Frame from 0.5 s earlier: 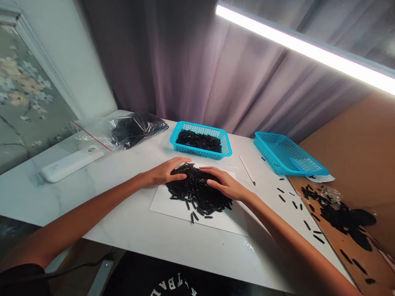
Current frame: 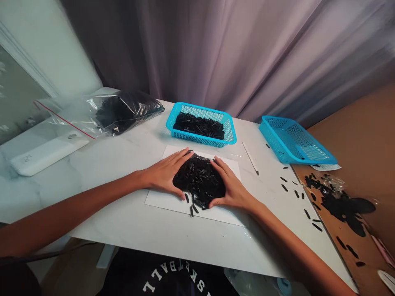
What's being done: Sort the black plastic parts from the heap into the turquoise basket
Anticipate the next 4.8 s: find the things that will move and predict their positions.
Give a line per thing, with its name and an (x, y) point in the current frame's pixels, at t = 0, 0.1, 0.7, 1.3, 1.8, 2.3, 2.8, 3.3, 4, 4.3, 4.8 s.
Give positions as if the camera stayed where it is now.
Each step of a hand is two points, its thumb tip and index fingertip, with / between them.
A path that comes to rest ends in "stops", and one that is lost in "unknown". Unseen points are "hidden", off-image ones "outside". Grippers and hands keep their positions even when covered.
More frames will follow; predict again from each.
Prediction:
heap of black plastic parts: (199, 179) (199, 179) (198, 181) (193, 185) stops
handful of black plastic parts: hidden hidden (199, 173) (211, 148) (215, 156) (216, 157) (219, 152) (218, 154) (224, 146) (223, 146) (221, 149)
left hand: (184, 200)/(193, 153) (188, 198)/(198, 155) (190, 176)/(198, 165) (217, 155)/(220, 148) (218, 164)/(230, 148) (213, 142)/(223, 137) (217, 133)/(214, 125) (215, 140)/(223, 130) (213, 136)/(212, 132) (214, 133)/(211, 129) (214, 137)/(213, 134)
right hand: (208, 209)/(210, 162) (203, 205)/(205, 160) (200, 194)/(198, 160) (219, 136)/(208, 143) (214, 146)/(215, 146) (215, 146)/(214, 144) (216, 140)/(213, 139) (214, 141)/(213, 141) (221, 136)/(220, 136) (219, 137)/(219, 137) (215, 139)/(213, 140)

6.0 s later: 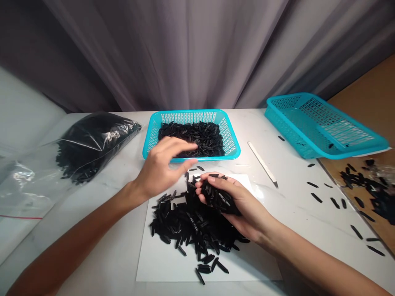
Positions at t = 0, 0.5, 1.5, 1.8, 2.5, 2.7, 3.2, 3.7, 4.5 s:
handful of black plastic parts: (218, 197) (216, 201) (217, 200) (213, 204) (217, 199) (216, 199) (220, 197) (223, 197) (219, 194)
small black plastic part: hidden (207, 181) (203, 168) hidden hidden hidden hidden hidden hidden
left hand: (194, 159)/(200, 144) (202, 182)/(204, 183) (196, 166)/(196, 166) (198, 166)/(206, 160) (196, 174)/(200, 177) (197, 176)/(198, 179) (194, 174)/(196, 177) (205, 176)/(204, 180) (218, 170)/(220, 167)
right hand: (207, 176)/(202, 178) (199, 191)/(197, 192) (200, 187)/(194, 181) (195, 196)/(190, 191) (200, 189)/(193, 182) (201, 188)/(193, 181) (206, 177)/(204, 184) (208, 179)/(207, 183) (210, 169)/(203, 177)

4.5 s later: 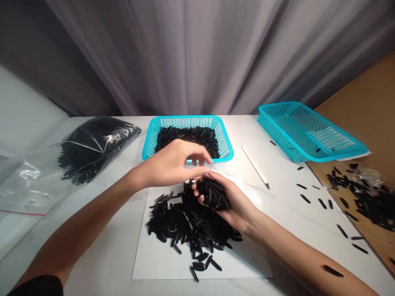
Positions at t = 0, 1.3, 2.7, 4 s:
small black plastic part: hidden (197, 178) (197, 186) (197, 178)
left hand: (210, 170)/(212, 168) (192, 176)/(192, 177) (194, 185)/(192, 184) (194, 181)/(191, 180)
right hand: (205, 170)/(197, 178) (201, 177)/(199, 184) (193, 197)/(194, 196) (200, 177)/(202, 190)

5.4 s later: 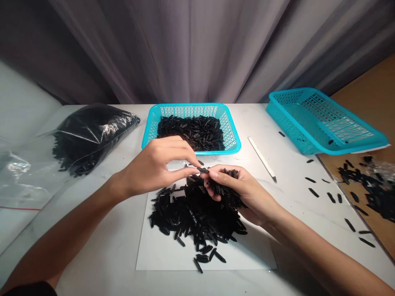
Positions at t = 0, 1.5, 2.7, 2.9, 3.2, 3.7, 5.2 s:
left hand: (199, 170)/(200, 170) (206, 178)/(210, 168) (203, 170)/(204, 169) (204, 170)/(204, 171) (204, 169)/(202, 173) (203, 168)/(205, 173) (206, 168)/(209, 168)
right hand: (208, 172)/(203, 179) (207, 165)/(203, 181) (211, 168)/(207, 179) (211, 167)/(207, 181) (213, 167)/(208, 181) (213, 166)/(209, 181) (216, 162)/(212, 173)

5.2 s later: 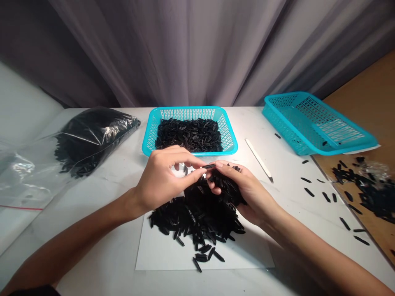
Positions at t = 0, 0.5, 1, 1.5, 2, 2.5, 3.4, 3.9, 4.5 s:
left hand: (204, 168)/(207, 167) (207, 168)/(204, 170) (209, 184)/(210, 176) (202, 170)/(207, 167) (204, 168)/(206, 166) (205, 168)/(205, 167) (206, 175)/(208, 179) (202, 170)/(204, 168) (201, 165)/(199, 163)
right hand: (214, 161)/(210, 172) (214, 161)/(208, 170) (211, 165)/(205, 169) (212, 166)/(204, 167) (211, 166)/(209, 173) (212, 165)/(213, 177) (211, 169)/(204, 166) (208, 170)/(206, 173) (210, 169)/(207, 170)

